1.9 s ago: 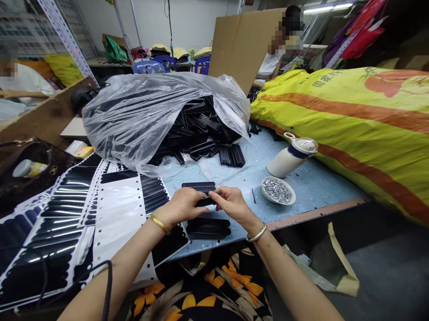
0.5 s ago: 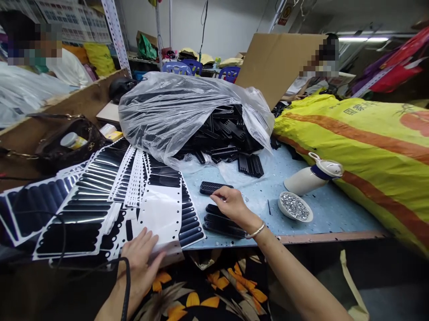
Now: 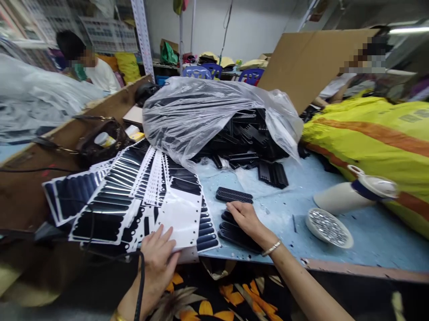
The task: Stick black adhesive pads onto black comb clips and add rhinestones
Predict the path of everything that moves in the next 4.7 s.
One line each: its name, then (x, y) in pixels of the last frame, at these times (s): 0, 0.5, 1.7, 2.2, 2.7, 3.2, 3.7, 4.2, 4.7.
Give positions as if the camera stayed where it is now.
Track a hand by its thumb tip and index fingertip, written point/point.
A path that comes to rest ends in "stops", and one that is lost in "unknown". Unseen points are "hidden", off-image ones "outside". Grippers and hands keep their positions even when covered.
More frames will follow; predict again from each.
white perforated backing sheet: (180, 219) (177, 236) (200, 260) (199, 250) (158, 180) (165, 184) (163, 178) stops
black adhesive pad: (185, 188) (167, 208) (199, 206) (213, 196) (249, 192) (249, 204) (245, 203) (246, 201) (271, 195)
black adhesive pad: (186, 184) (169, 202) hidden (195, 195) (124, 141) (127, 159) stops
black comb clip with pad: (231, 217) (242, 221) stops
left hand: (172, 247)/(175, 245) (178, 265)/(178, 262) (200, 209)/(201, 213) (193, 208)/(188, 210) (124, 154)/(122, 157) (174, 178)/(169, 173) (235, 198)/(226, 204) (232, 192)/(225, 200) (217, 196)/(217, 193)
right hand: (226, 203)/(227, 215) (202, 238)/(194, 245) (192, 210)/(199, 222) (216, 190)/(218, 196) (269, 192)/(267, 190) (267, 218)/(264, 218) (276, 215)/(272, 210) (249, 208)/(244, 207) (276, 207)/(273, 206)

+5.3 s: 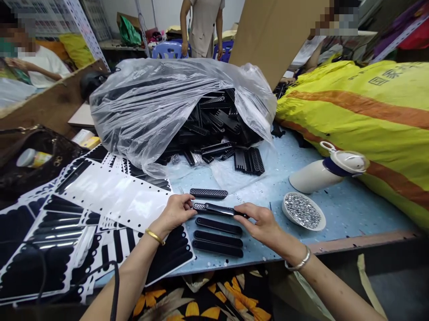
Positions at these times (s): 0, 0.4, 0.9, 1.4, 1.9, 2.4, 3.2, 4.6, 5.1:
left hand: (196, 212)/(198, 203) (196, 211)/(198, 205) (197, 212)/(198, 206) (196, 211)/(197, 205) (195, 210)/(198, 204) (196, 210)/(198, 205) (197, 210)/(198, 205) (199, 201)/(196, 206) (197, 201)/(195, 207)
right hand: (236, 215)/(231, 214) (228, 211)/(222, 211) (225, 212)/(220, 212) (225, 211)/(221, 213) stops

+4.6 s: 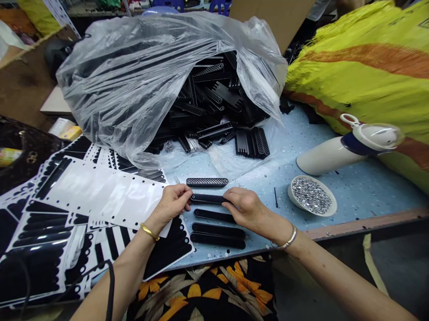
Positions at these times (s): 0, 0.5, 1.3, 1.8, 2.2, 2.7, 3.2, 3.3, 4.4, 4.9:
white perforated backing sheet: (104, 193) (104, 193) (104, 193) (104, 193) (104, 193) (104, 193) (104, 193) (104, 193) (104, 193) (122, 194)
black adhesive pad: (208, 199) (209, 199) (210, 199) (212, 199) (213, 198) (214, 198) (216, 200) (217, 201) (228, 214) (220, 215)
black comb clip: (208, 201) (209, 201) (210, 201) (211, 201) (213, 200) (214, 200) (216, 202) (216, 203) (228, 217) (220, 217)
left hand: (196, 192)/(193, 197) (194, 191)/(192, 198) (195, 194)/(195, 199) (195, 194)/(195, 199) (196, 194)/(194, 200) (196, 195)/(195, 200) (196, 195)/(195, 200) (196, 195)/(195, 201) (220, 220)/(232, 207) (120, 203)/(110, 188)
right hand: (225, 202)/(223, 206) (225, 201)/(223, 206) (223, 201)/(221, 202) (224, 202)/(220, 199) (225, 200)/(221, 199) (227, 201)/(223, 199) (246, 191)/(243, 196) (234, 194)/(234, 202) (232, 195)/(232, 208) (238, 191)/(245, 202)

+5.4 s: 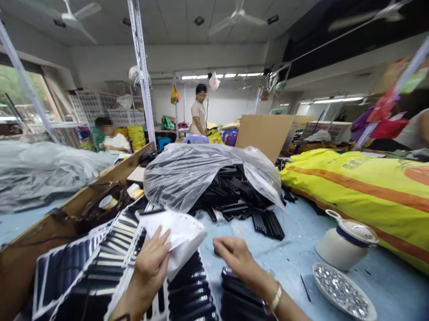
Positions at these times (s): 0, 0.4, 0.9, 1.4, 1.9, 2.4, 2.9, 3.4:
white perforated backing sheet: (173, 236) (192, 274) (185, 289) (190, 299) (192, 307) (180, 301) (154, 279) (142, 268)
black adhesive pad: (153, 212) (171, 218) (164, 232) (179, 235) (184, 239) (216, 237) (250, 234) (263, 254)
left hand: (164, 250)/(173, 247) (183, 299)/(186, 286) (151, 240)/(148, 246) (165, 239)/(162, 249) (181, 251)/(185, 247) (184, 259)/(192, 263) unknown

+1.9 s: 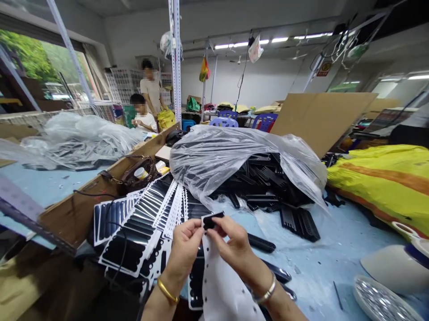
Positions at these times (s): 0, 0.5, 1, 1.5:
white perforated backing sheet: (223, 281) (212, 273) (182, 246) (170, 235)
black adhesive pad: (212, 219) (247, 224) (290, 230) (307, 254)
left hand: (209, 229)/(212, 227) (211, 237)/(219, 242) unknown
right hand: (212, 230)/(209, 226) (209, 232)/(209, 238) (308, 230)/(301, 237) (313, 269)/(303, 260)

